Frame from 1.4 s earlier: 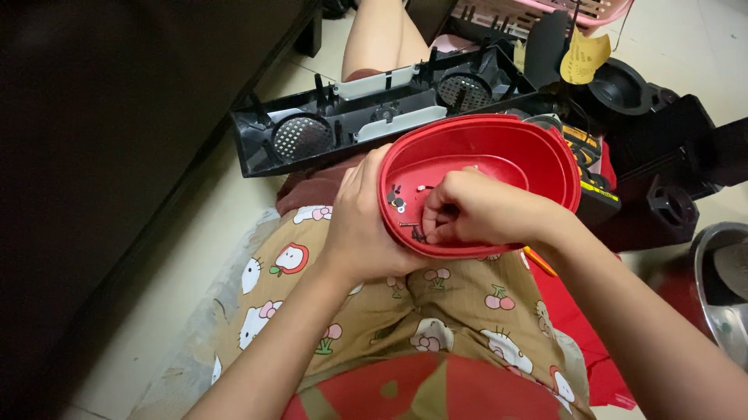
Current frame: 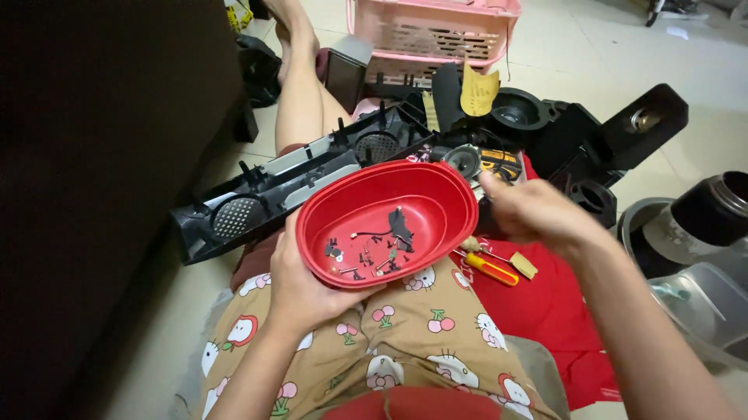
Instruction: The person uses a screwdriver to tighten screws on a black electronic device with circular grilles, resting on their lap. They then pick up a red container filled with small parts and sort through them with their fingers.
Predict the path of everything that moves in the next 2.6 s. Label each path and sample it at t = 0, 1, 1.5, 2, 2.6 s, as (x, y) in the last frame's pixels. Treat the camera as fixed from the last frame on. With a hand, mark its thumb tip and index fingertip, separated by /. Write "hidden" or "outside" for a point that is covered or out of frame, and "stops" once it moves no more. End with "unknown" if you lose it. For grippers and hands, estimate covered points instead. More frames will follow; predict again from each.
red oval plastic container: (387, 224) (532, 136) (512, 95) stops
black speaker casing with circular grilles: (307, 182) (307, 182) (347, 169) (350, 171) (352, 159)
left hand: (388, 282)/(334, 203) (367, 251)/(360, 243) (335, 191)/(335, 189) (292, 166)/(296, 149) (299, 148)/(304, 125)
right hand: (487, 174)/(521, 212) (533, 161)/(527, 171) (479, 145)/(474, 156) (480, 152)/(475, 157) (478, 161)/(473, 164)

